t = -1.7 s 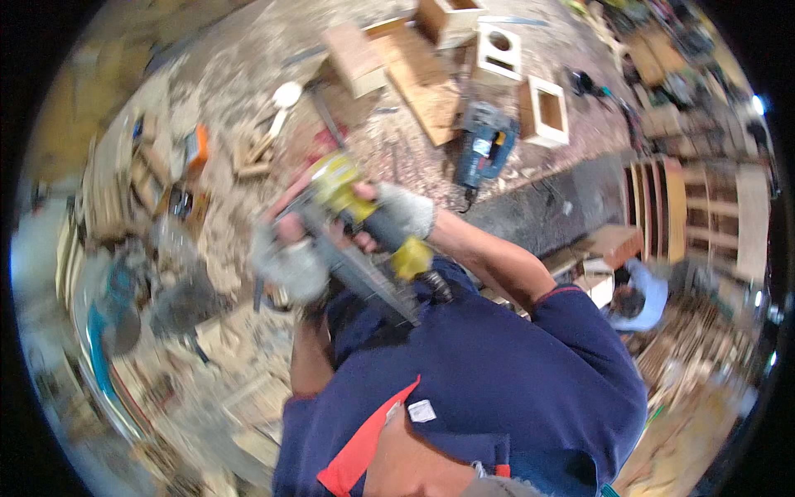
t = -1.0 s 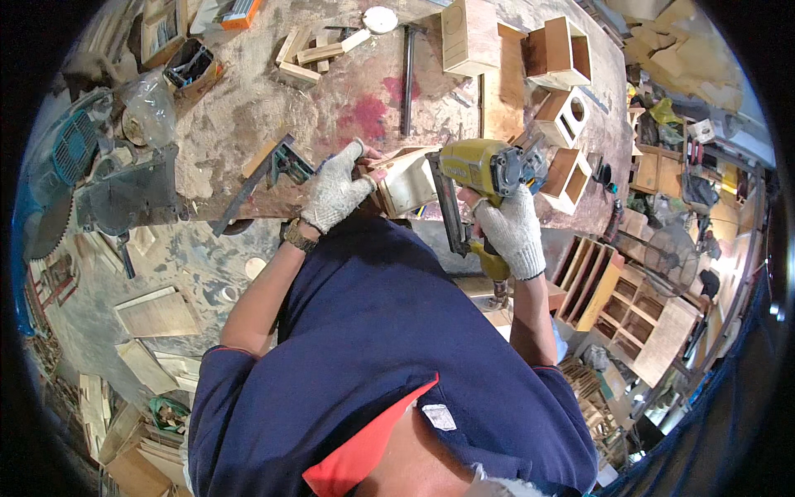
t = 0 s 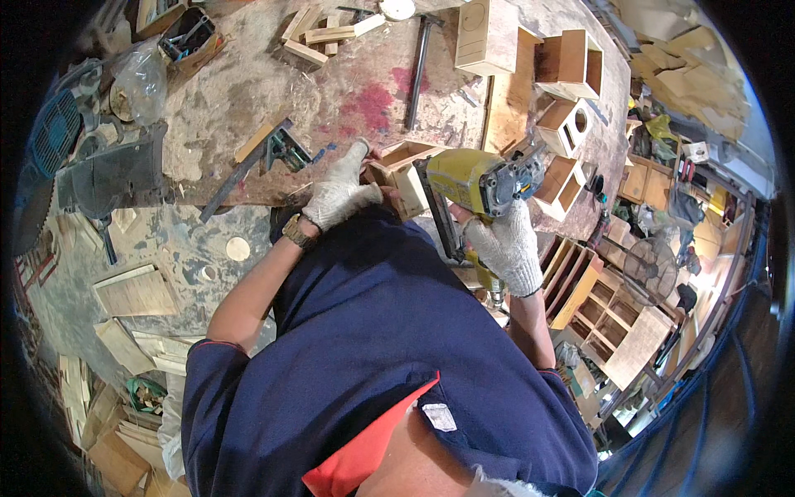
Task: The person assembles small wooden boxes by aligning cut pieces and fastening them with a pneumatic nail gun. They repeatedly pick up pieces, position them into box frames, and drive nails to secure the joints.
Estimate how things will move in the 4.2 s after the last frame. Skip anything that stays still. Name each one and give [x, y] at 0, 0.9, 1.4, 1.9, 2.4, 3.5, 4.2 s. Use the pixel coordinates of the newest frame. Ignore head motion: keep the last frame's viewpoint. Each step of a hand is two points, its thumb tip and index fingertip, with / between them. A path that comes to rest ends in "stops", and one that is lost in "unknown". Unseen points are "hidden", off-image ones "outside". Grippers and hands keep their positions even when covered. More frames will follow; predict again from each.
yellow pneumatic nail gun: [470, 193] [481, 193] [476, 112] [452, 129] stops
small pale wooden box: [404, 178] [409, 178] [424, 111] outside outside hidden hidden
wooden box with reddish plywood sides: [487, 37] [487, 37] [487, 37] [487, 37] [468, 21] [348, 90] [348, 90]
short wooden strip: [329, 35] [329, 35] [329, 35] [329, 35] hidden [357, 127] [357, 129]
left hand: [392, 190]/[377, 159] [393, 201]/[378, 165] [410, 114]/[390, 92] outside [336, 38]/[323, 28] [362, 124]/[348, 125] [354, 124]/[354, 127]
right hand: [458, 210]/[464, 185] [469, 207]/[478, 185] [466, 132]/[490, 106] [465, 112]/[490, 102] [460, 52]/[461, 59] [408, 116]/[405, 106] [383, 125]/[380, 136]

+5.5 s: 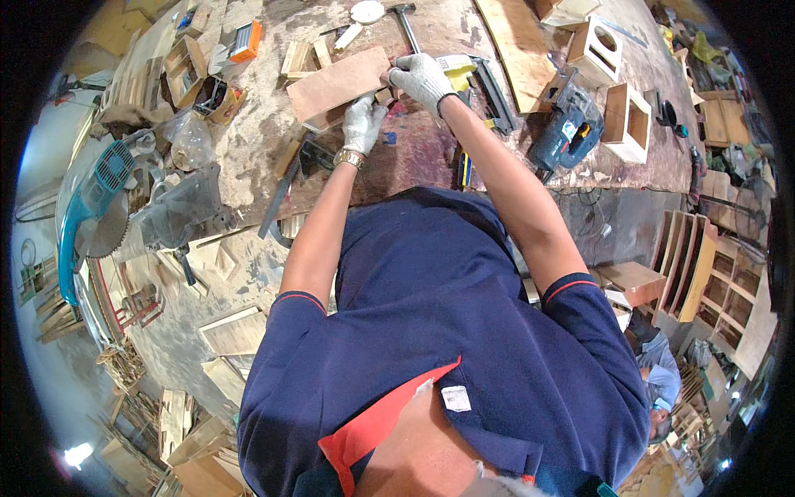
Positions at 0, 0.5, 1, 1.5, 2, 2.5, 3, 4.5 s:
metal hammer with dark handle: [409, 34] [409, 34] [409, 34] [409, 32] [405, 12] [394, 10] [418, 114] [424, 105]
left hand: [388, 104]/[378, 96] [386, 104]/[379, 95] [390, 104]/[378, 98] [395, 107]/[382, 107] [397, 109]/[386, 104] [399, 115]/[389, 104] [397, 114]/[387, 108] [394, 102]/[383, 95]
right hand: [386, 73]/[393, 77] [384, 74]/[390, 78] [394, 69]/[398, 49] [415, 66]/[418, 52] [413, 30]/[416, 38] [397, 35]/[402, 47] [427, 136]/[435, 143] [448, 114]/[450, 105]

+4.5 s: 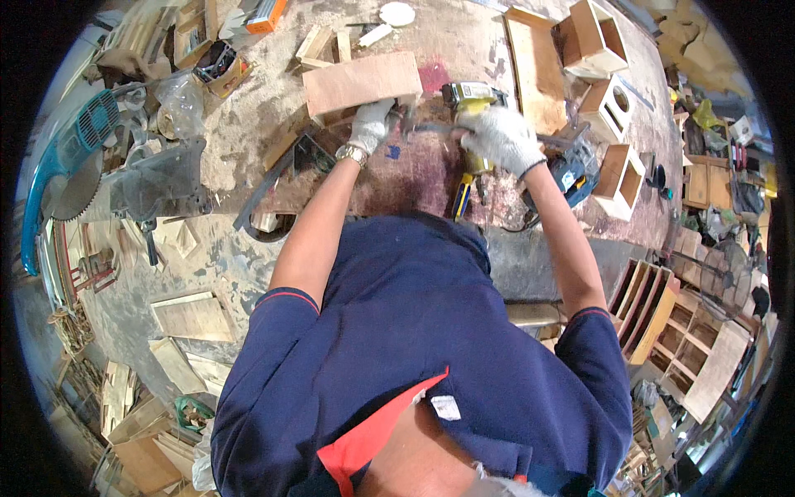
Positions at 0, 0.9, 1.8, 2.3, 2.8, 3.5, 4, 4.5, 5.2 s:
wooden box with reddish plywood sides: [361, 86] [360, 89] [379, 105] [385, 104] [392, 105] stops
metal hammer with dark handle: [440, 128] [454, 138] [455, 136] [461, 151] [416, 161] [407, 161] stops
left hand: [401, 113]/[390, 103] [400, 115]/[389, 112] [414, 154]/[403, 134] [404, 160]/[400, 138] [446, 153]/[452, 116] [440, 145]/[454, 113] [441, 147]/[450, 111] stops
right hand: [459, 141]/[462, 133] [468, 156]/[478, 163] [462, 164]/[458, 147] [466, 172]/[466, 156] [438, 184]/[429, 158] [428, 181]/[417, 151] stops

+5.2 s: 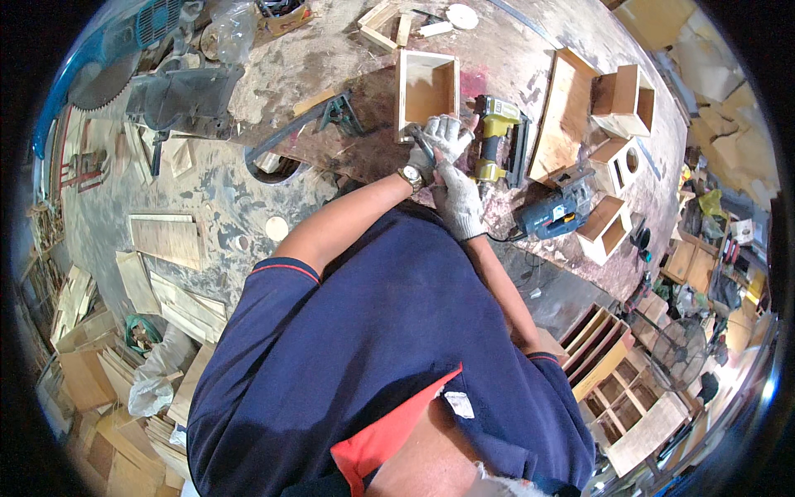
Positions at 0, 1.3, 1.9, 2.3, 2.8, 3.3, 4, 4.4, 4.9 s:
yellow pneumatic nail gun: [497, 132] [497, 132] [497, 132] [497, 132] [519, 126] [470, 123] [515, 143] [566, 198] [508, 164]
wooden box with reddish plywood sides: [427, 94] [434, 89] [437, 87] [432, 86] [438, 83] [436, 77] [433, 82] [464, 114] [443, 124]
metal hammer with dark handle: [426, 150] [424, 163] [419, 163] [540, 133] hidden hidden hidden [531, 124] [531, 124]
left hand: [457, 144]/[476, 116] [426, 139]/[425, 106] [424, 135]/[429, 105] [430, 138]/[427, 104] [430, 134]/[429, 105] [433, 136]/[434, 105] [447, 136]/[433, 113] [436, 77]/[454, 89] [394, 120]/[412, 127]
right hand: [439, 176]/[438, 146] [439, 194]/[427, 171] [444, 192]/[428, 162] [536, 143]/[546, 132] [499, 133]/[518, 120] [464, 133]/[474, 110] [508, 158]/[522, 138] [550, 199]/[564, 195] [496, 177]/[512, 161]

